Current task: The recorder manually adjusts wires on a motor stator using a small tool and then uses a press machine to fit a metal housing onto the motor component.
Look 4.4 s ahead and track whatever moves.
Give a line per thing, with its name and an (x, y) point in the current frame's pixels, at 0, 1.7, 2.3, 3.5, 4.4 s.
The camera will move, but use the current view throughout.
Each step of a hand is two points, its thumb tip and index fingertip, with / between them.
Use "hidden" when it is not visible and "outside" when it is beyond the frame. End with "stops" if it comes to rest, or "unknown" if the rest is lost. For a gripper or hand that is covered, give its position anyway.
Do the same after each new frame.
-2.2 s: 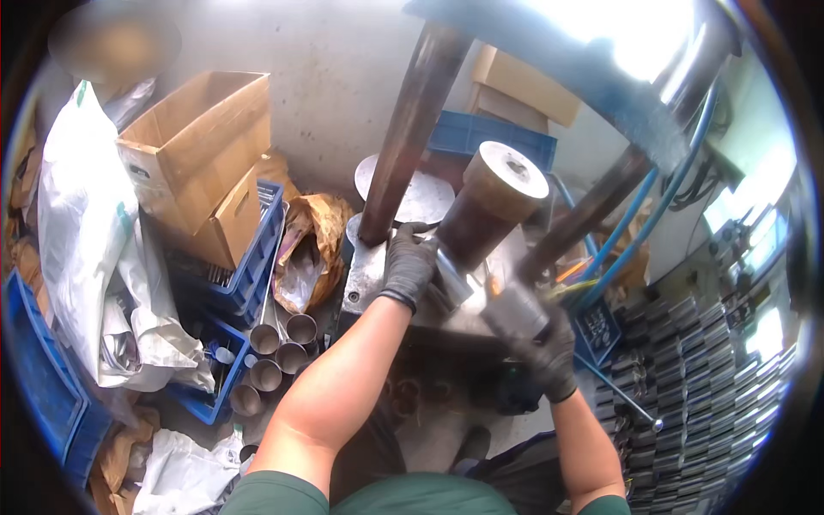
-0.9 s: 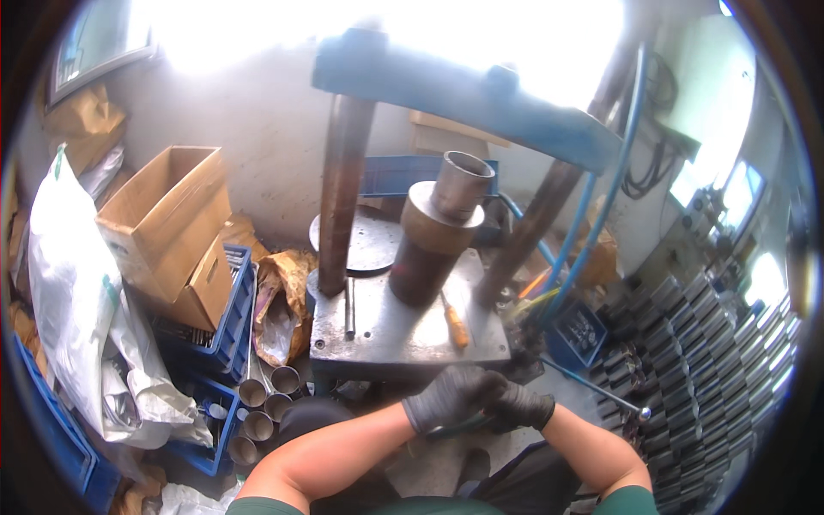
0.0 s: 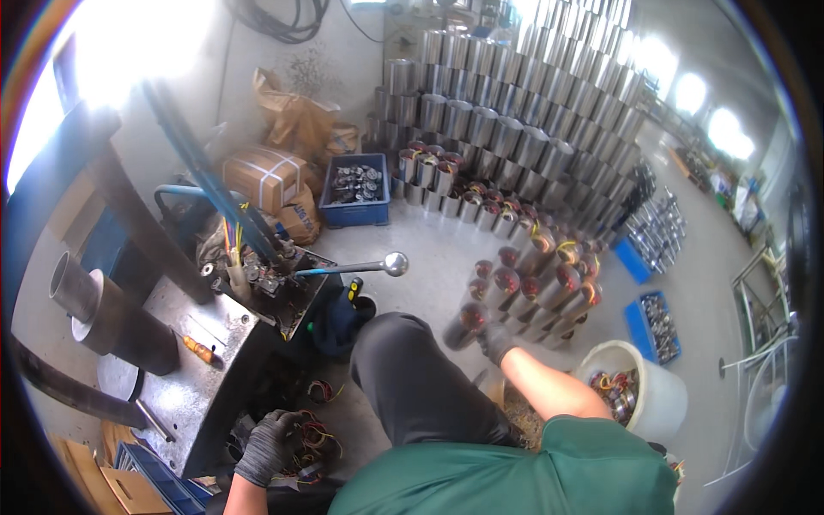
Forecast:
motor stator with coloured wires: hidden hidden hidden (222, 369) (215, 350)
left hand: (301, 435)/(297, 418) (214, 376)/(206, 362) (211, 377)/(201, 361) (251, 377)/(198, 350) (240, 365)/(178, 350)
right hand: (476, 327)/(479, 329) (319, 429)/(306, 419) (320, 416)/(321, 405) (214, 330)/(209, 356) (214, 321)/(199, 340)

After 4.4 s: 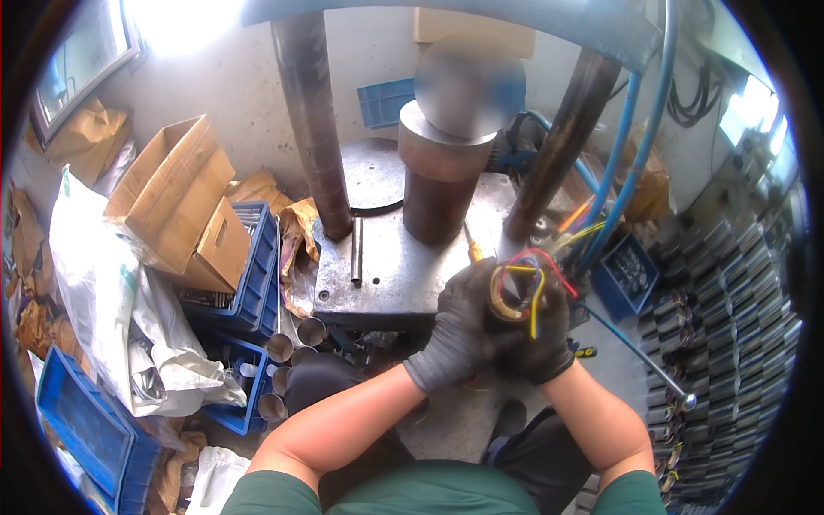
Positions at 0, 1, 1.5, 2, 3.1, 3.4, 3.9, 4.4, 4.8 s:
motor stator with coloured wires: (518, 294) (441, 280) (433, 261) (415, 246) (455, 276) (459, 285) stops
thin metal rod tool: hidden hidden hidden hidden (527, 321) (507, 332) (500, 327) stops
left hand: (515, 323)/(496, 258) (455, 290)/(418, 239) (470, 288)/(418, 224) (371, 236)/(424, 230) (413, 251)/(475, 259) (413, 259)/(475, 265) (422, 262)/(481, 272) (422, 263)/(480, 273) (429, 266)/(479, 275)
right hand: (548, 280)/(506, 268) (501, 299)/(495, 275) (505, 299)/(503, 287) (514, 321)/(504, 308) (510, 315)/(510, 307) (481, 316)/(486, 305) (480, 308)/(484, 301) stops

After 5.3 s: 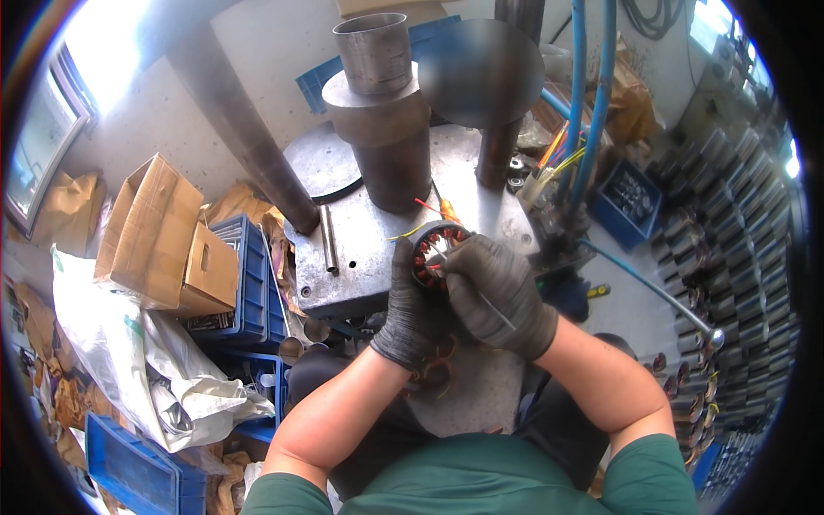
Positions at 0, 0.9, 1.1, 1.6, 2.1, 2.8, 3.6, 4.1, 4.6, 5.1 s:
motor stator with coloured wires: (439, 254) (441, 257) (440, 258) (445, 257) (439, 254) (428, 243) (417, 238) (418, 233) (422, 234) (414, 234)
thin metal rod tool: (478, 291) (480, 292) (484, 289) (498, 286) (503, 293) (526, 249) (525, 286) (462, 303) (465, 296) (464, 290)
left hand: (394, 236)/(457, 236) (399, 238)/(456, 235) (405, 235)/(459, 234) (409, 234)/(464, 235) (394, 230)/(453, 231) (375, 231)/(440, 222) (363, 230)/(436, 215) (363, 228)/(436, 213) (376, 225)/(432, 213) (368, 230)/(432, 216)
right hand: (454, 274)/(456, 267) (455, 274)/(456, 265) (455, 274)/(457, 265) (471, 273)/(476, 265) (474, 287)/(485, 278) (508, 239)/(498, 236) (502, 268)/(487, 259) (444, 297)/(436, 284) (445, 288)/(438, 276) (445, 283)/(434, 272)

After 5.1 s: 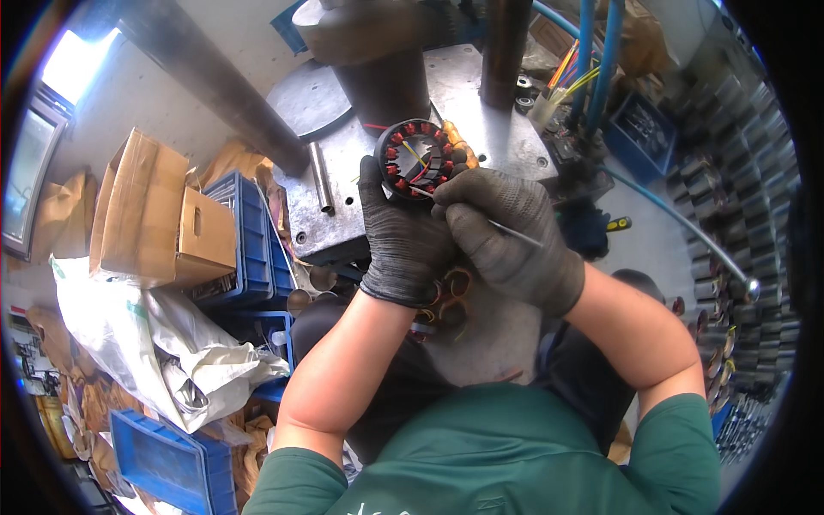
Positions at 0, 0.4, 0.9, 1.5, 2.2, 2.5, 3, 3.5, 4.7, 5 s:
thin metal rod tool: (479, 218) (477, 215) (476, 204) (489, 205) (505, 205) (514, 190) (515, 198) (522, 189) (524, 150) (527, 150)
left hand: (361, 159)/(434, 138) (360, 158)/(433, 140) (367, 159)/(439, 147) (362, 168)/(425, 148) (345, 160)/(418, 139) (345, 167)/(419, 141) (340, 165)/(425, 133) (339, 164)/(421, 137) (346, 145)/(437, 130) (355, 143)/(437, 129)
right hand: (455, 209)/(440, 197) (451, 211)/(441, 199) (451, 202)/(438, 197) (437, 236)/(429, 216) (485, 208)/(472, 197) (500, 191)/(489, 182) (503, 203)/(492, 193) (513, 191)/(499, 182) (528, 148)/(504, 145) (529, 144)/(504, 144)

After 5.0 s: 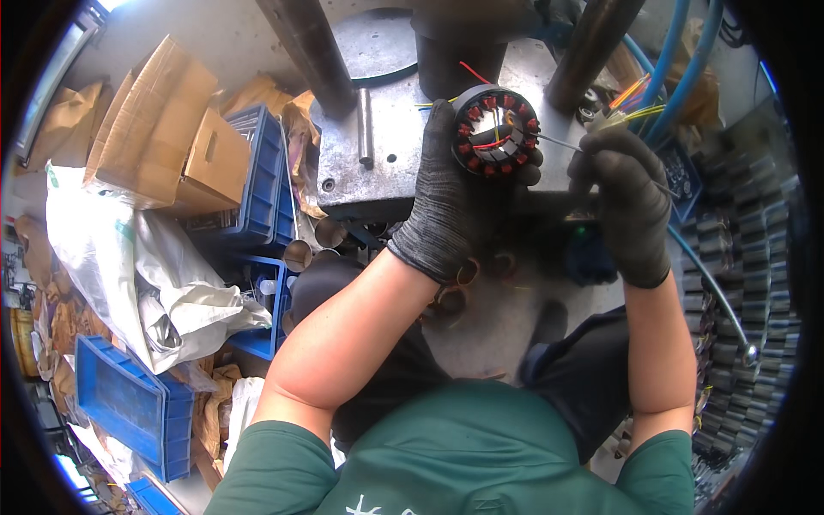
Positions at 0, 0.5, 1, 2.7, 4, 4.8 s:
motor stator with coloured wires: (494, 130) (485, 141) (467, 135) (538, 203) (542, 205) (528, 199)
thin metal rod tool: (603, 160) (584, 174) (602, 162) hidden hidden hidden
left hand: (424, 97)/(510, 110) (426, 103)/(506, 124) (404, 109)/(487, 118) (546, 235)/(548, 122) (548, 207)/(542, 167) (528, 199)/(516, 165)
right hand: (607, 155)/(581, 146) (598, 172)/(574, 163) (579, 154)/(572, 141) (587, 161)/(549, 159) (561, 217)/(547, 177) (520, 242)/(537, 157)

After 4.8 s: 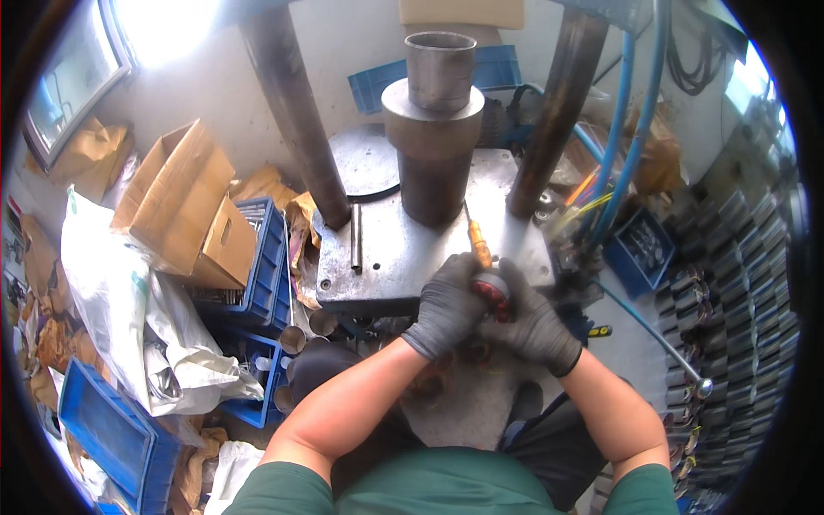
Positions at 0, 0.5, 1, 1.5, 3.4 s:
motor stator with coloured wires: (491, 296) (520, 292) (525, 192) (439, 32) (447, 25)
left hand: (488, 297)/(478, 270) (494, 327)/(499, 259) (474, 224)/(511, 172) (440, 51)/(424, 29) (328, 400)/(315, 394)
right hand: (477, 332)/(495, 262) (502, 279)/(506, 239) (531, 261)/(522, 224) (476, 323)/(462, 303) (700, 348)/(704, 332)

